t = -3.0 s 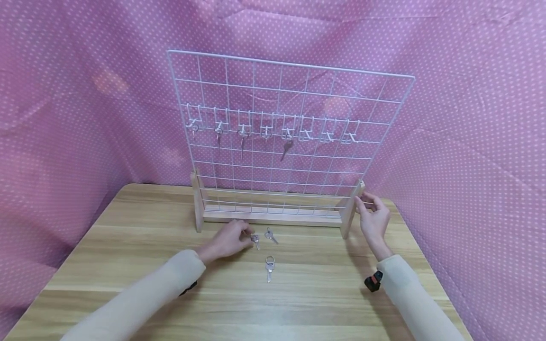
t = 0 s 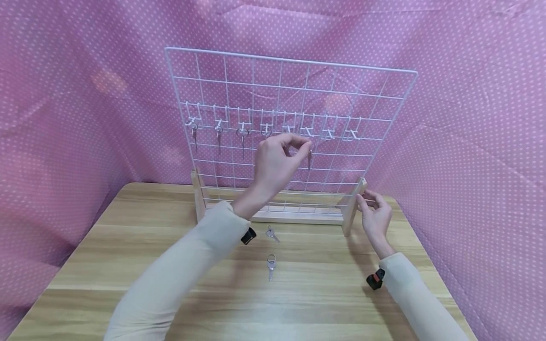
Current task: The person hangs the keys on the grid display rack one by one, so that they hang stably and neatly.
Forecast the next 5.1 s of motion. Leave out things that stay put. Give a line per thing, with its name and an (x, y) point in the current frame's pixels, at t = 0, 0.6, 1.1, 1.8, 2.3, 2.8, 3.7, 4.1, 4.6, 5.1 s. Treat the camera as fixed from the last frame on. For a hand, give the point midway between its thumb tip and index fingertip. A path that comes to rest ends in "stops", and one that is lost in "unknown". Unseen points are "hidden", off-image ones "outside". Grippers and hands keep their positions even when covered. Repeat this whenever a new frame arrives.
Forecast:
silver key on ring: (310, 157) (310, 147) (311, 145) (306, 145) stops
silver key on ring: (272, 234) (272, 234) (272, 234) (272, 234) (272, 234) (272, 235) (282, 227) (296, 215) (319, 192) (330, 158)
left hand: (305, 144) (306, 137) (302, 139) (273, 189) (263, 222) (266, 230) (279, 227) (292, 212) (314, 185) (326, 150)

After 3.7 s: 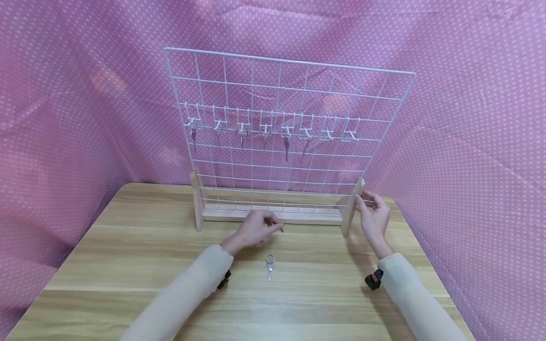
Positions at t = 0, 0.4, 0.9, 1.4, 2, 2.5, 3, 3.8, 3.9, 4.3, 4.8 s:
silver key on ring: (281, 227) (295, 215) (318, 192) (329, 159) (329, 149) stops
left hand: (278, 227) (291, 212) (313, 186) (325, 151) (324, 141) (318, 153) (295, 197) (265, 255) (266, 257) (268, 260) (270, 256)

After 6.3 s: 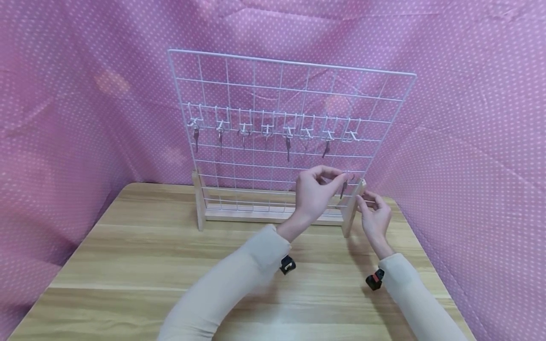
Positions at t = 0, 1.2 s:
silver key on ring: (345, 186) (356, 143)
left hand: (341, 175) (348, 140)

